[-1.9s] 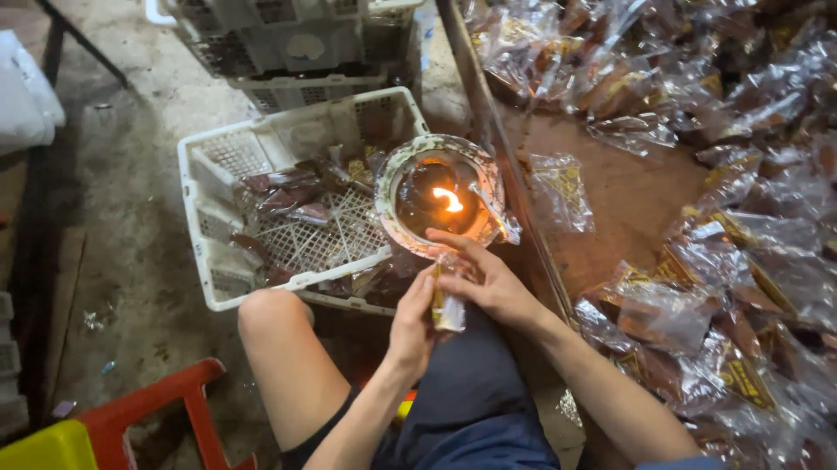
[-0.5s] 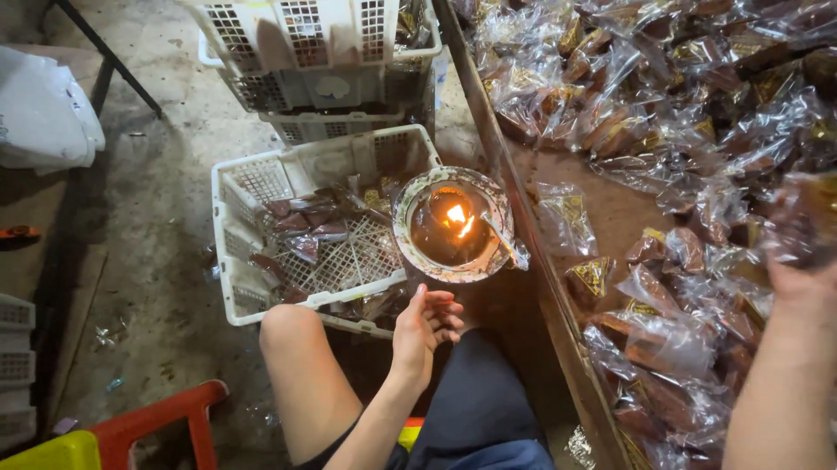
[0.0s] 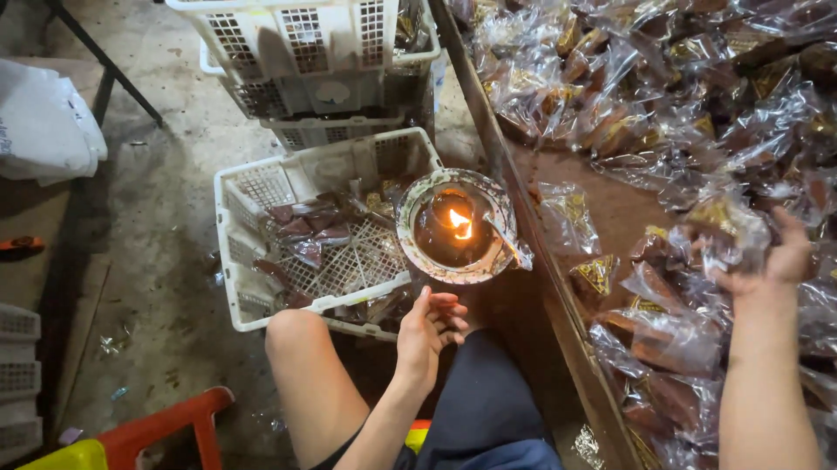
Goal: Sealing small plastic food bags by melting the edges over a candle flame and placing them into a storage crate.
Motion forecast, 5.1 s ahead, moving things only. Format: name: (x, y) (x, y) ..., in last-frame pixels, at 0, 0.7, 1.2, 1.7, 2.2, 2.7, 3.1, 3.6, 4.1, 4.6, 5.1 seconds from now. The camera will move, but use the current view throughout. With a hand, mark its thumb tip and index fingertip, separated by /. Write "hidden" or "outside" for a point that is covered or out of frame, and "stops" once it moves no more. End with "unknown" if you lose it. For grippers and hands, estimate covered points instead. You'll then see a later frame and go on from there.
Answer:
brown food packet with gold label: (726, 238) (662, 251) (480, 310) (491, 301) (487, 329) (496, 318) (489, 322) (472, 316) (486, 371) (485, 335) (475, 328)
left hand: (426, 289)/(453, 301) (465, 302)/(476, 304) (487, 332)/(470, 308) (474, 324)/(472, 283) (502, 344)/(490, 295) (482, 321)/(488, 299) (494, 337)/(491, 312) (474, 323)/(454, 283) (499, 399)/(515, 377) (483, 332)/(494, 347) (476, 321)/(477, 320)
right hand: (773, 210)/(753, 212) (649, 232)/(685, 194) (490, 308)/(495, 281) (500, 288)/(505, 279) (502, 290)/(504, 290) (522, 272)/(524, 284) (508, 285)/(503, 291) (491, 302)/(488, 296) (495, 379)/(472, 379) (526, 307)/(509, 275) (500, 304)/(493, 312)

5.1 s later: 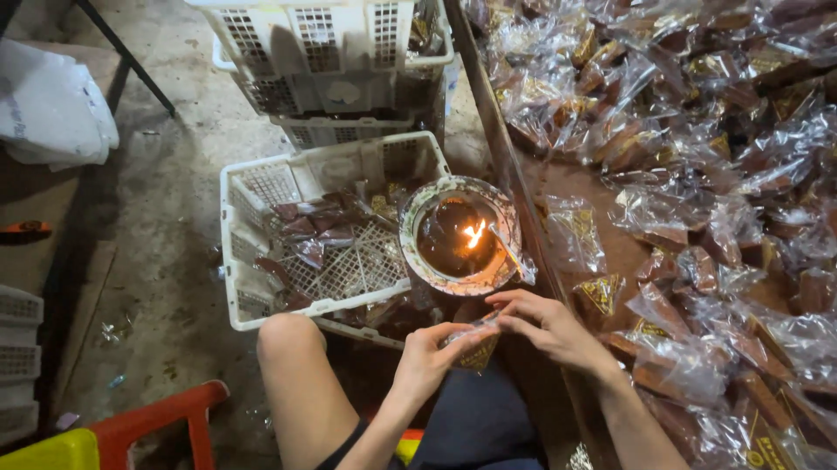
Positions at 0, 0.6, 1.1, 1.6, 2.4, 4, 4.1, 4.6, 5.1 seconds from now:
brown food packet with gold label: (476, 342) (495, 335) (473, 314) (448, 318) (326, 268) hidden hidden hidden hidden
brown food packet with gold label: hidden hidden hidden hidden hidden hidden hidden (667, 302) (474, 337)
left hand: (477, 336)/(478, 334) (468, 323)/(486, 329) (424, 295)/(456, 295) (437, 312)/(450, 306) (390, 299)/(435, 293) (406, 303)/(410, 290) (409, 303)/(413, 288) (435, 314)/(445, 307) (486, 343)/(478, 303)
right hand: (503, 319)/(495, 326) (500, 303)/(480, 320) (468, 290)/(463, 303) (433, 318)/(435, 329) (584, 317)/(609, 278) unknown

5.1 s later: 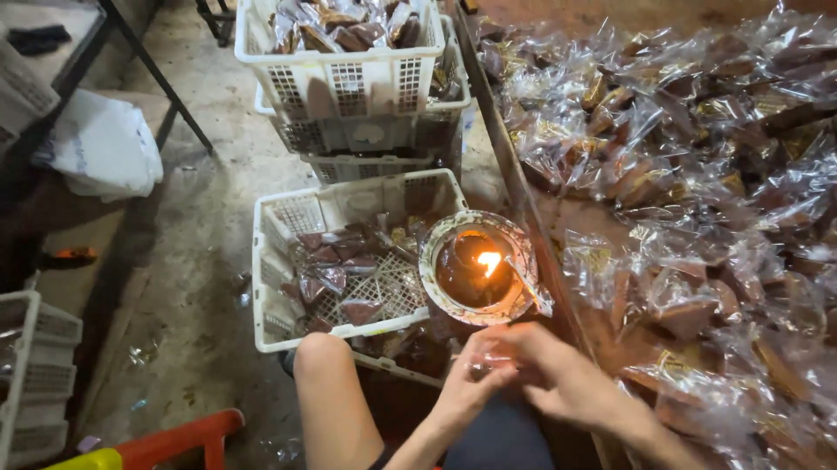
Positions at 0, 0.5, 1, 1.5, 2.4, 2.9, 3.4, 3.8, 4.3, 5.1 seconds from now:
brown food packet with gold label: (494, 359) (464, 328) (471, 350) (504, 361) (484, 333) (513, 405) (493, 384) (481, 350) (488, 318) hidden
left hand: (507, 366)/(498, 327) (476, 343)/(450, 313) (472, 336)/(469, 316) (527, 412)/(501, 324) (475, 337)/(471, 323) (518, 427)/(527, 426) (501, 391)/(504, 386) (470, 338)/(470, 335) (473, 341)/(505, 360) (430, 326)/(462, 335)
right hand: (532, 374)/(504, 332) (535, 320)/(532, 306) (495, 358)/(494, 342) (517, 322)/(522, 341) (515, 325)/(504, 321) (509, 373)/(494, 383) (511, 374)/(494, 370) (509, 341)/(507, 328) (482, 289)/(474, 304) (606, 308)/(625, 282)

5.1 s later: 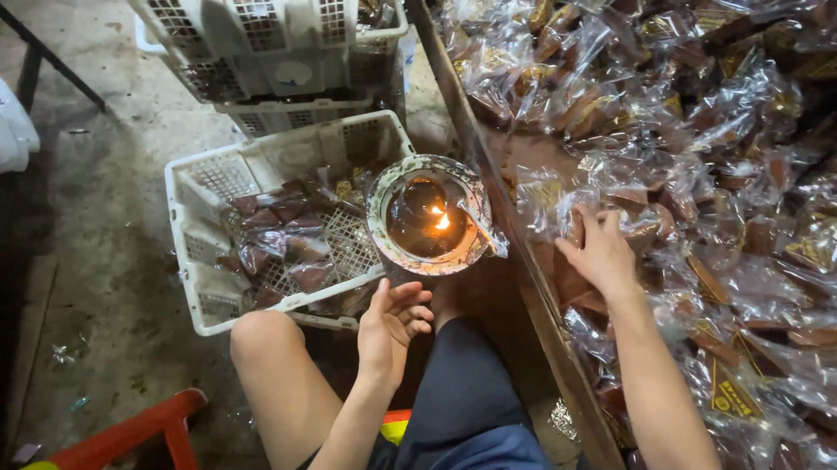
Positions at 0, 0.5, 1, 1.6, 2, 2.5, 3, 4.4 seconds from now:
brown food packet with gold label: (578, 226) (550, 249) (436, 301) (442, 306) (465, 365) (452, 335) (434, 303) (353, 245)
left hand: (383, 283)/(418, 288) (490, 344)/(463, 281) (432, 296)/(425, 281) (427, 290)/(430, 296) (474, 362)/(465, 376) (460, 335)/(461, 324) (426, 292)/(427, 291) (356, 282)/(404, 275)
right hand: (557, 244)/(574, 217) (543, 240)/(546, 240) (489, 262)/(486, 267) (460, 286)/(449, 293) (462, 328)/(444, 331) (476, 323)/(456, 314) (467, 291)/(455, 276) (503, 249)/(501, 225)

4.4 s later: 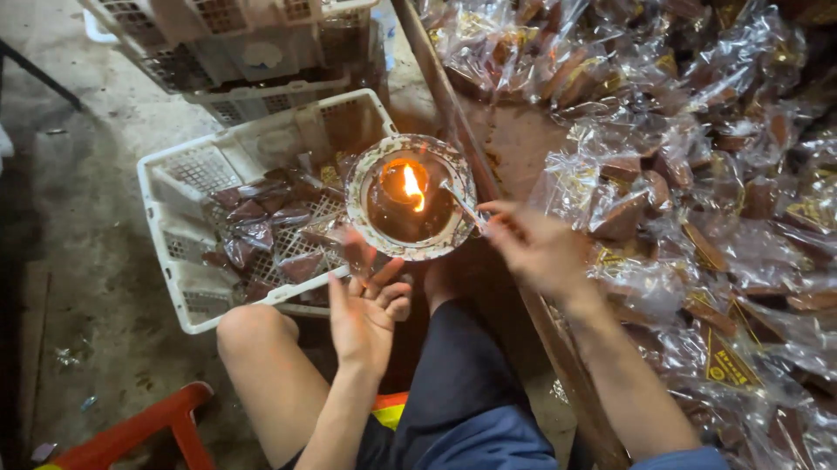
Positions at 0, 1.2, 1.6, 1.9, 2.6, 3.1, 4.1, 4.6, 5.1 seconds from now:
brown food packet with gold label: (333, 235) (317, 228) (317, 228) (317, 228) (317, 228) hidden hidden hidden hidden
brown food packet with gold label: hidden (467, 338) (450, 329) (429, 294) (426, 267) (301, 242) (254, 248) stops
brown food packet with gold label: hidden hidden hidden hidden hidden hidden (454, 287) (419, 280) (418, 290)
left hand: (336, 274)/(386, 264) (458, 322)/(463, 326) (460, 321)/(462, 317) (429, 291)/(422, 277) (409, 280)/(437, 282) (326, 276)/(388, 261) (435, 298)/(456, 284) (420, 284)/(403, 278) (388, 278)/(391, 289)
right hand: (485, 232)/(482, 207) (447, 275)/(448, 291) (471, 311)/(459, 314) (459, 268)/(464, 275) (415, 231)/(410, 245) (477, 123)/(476, 98) (471, 251)/(466, 254) (453, 281)/(457, 276) (444, 292)/(439, 289)

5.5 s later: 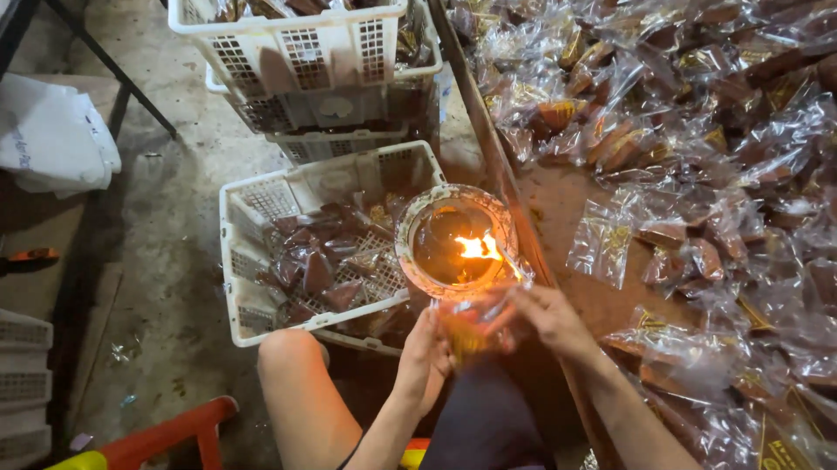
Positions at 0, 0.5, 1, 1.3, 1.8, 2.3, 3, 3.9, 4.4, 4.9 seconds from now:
brown food packet with gold label: (473, 324) (466, 336) (456, 327) (460, 331) (485, 395) (479, 352) (482, 356) (475, 348) (466, 353) (458, 325)
left hand: (436, 315)/(455, 314) (441, 313)/(463, 321) (438, 311)/(457, 308) (443, 314)/(456, 316) (492, 381)/(493, 388) (477, 349)/(490, 350) (485, 369)/(489, 362) (466, 354)/(475, 356) (465, 346)/(471, 342) (442, 320)/(445, 317)
right hand: (500, 305)/(479, 315) (481, 315)/(461, 313) (476, 315)/(460, 306) (472, 317)/(456, 310) (477, 348)/(469, 361) (495, 308)/(493, 276) (483, 331)/(508, 350) (518, 315)/(520, 314) (489, 337)/(471, 327) (494, 321)/(483, 307)

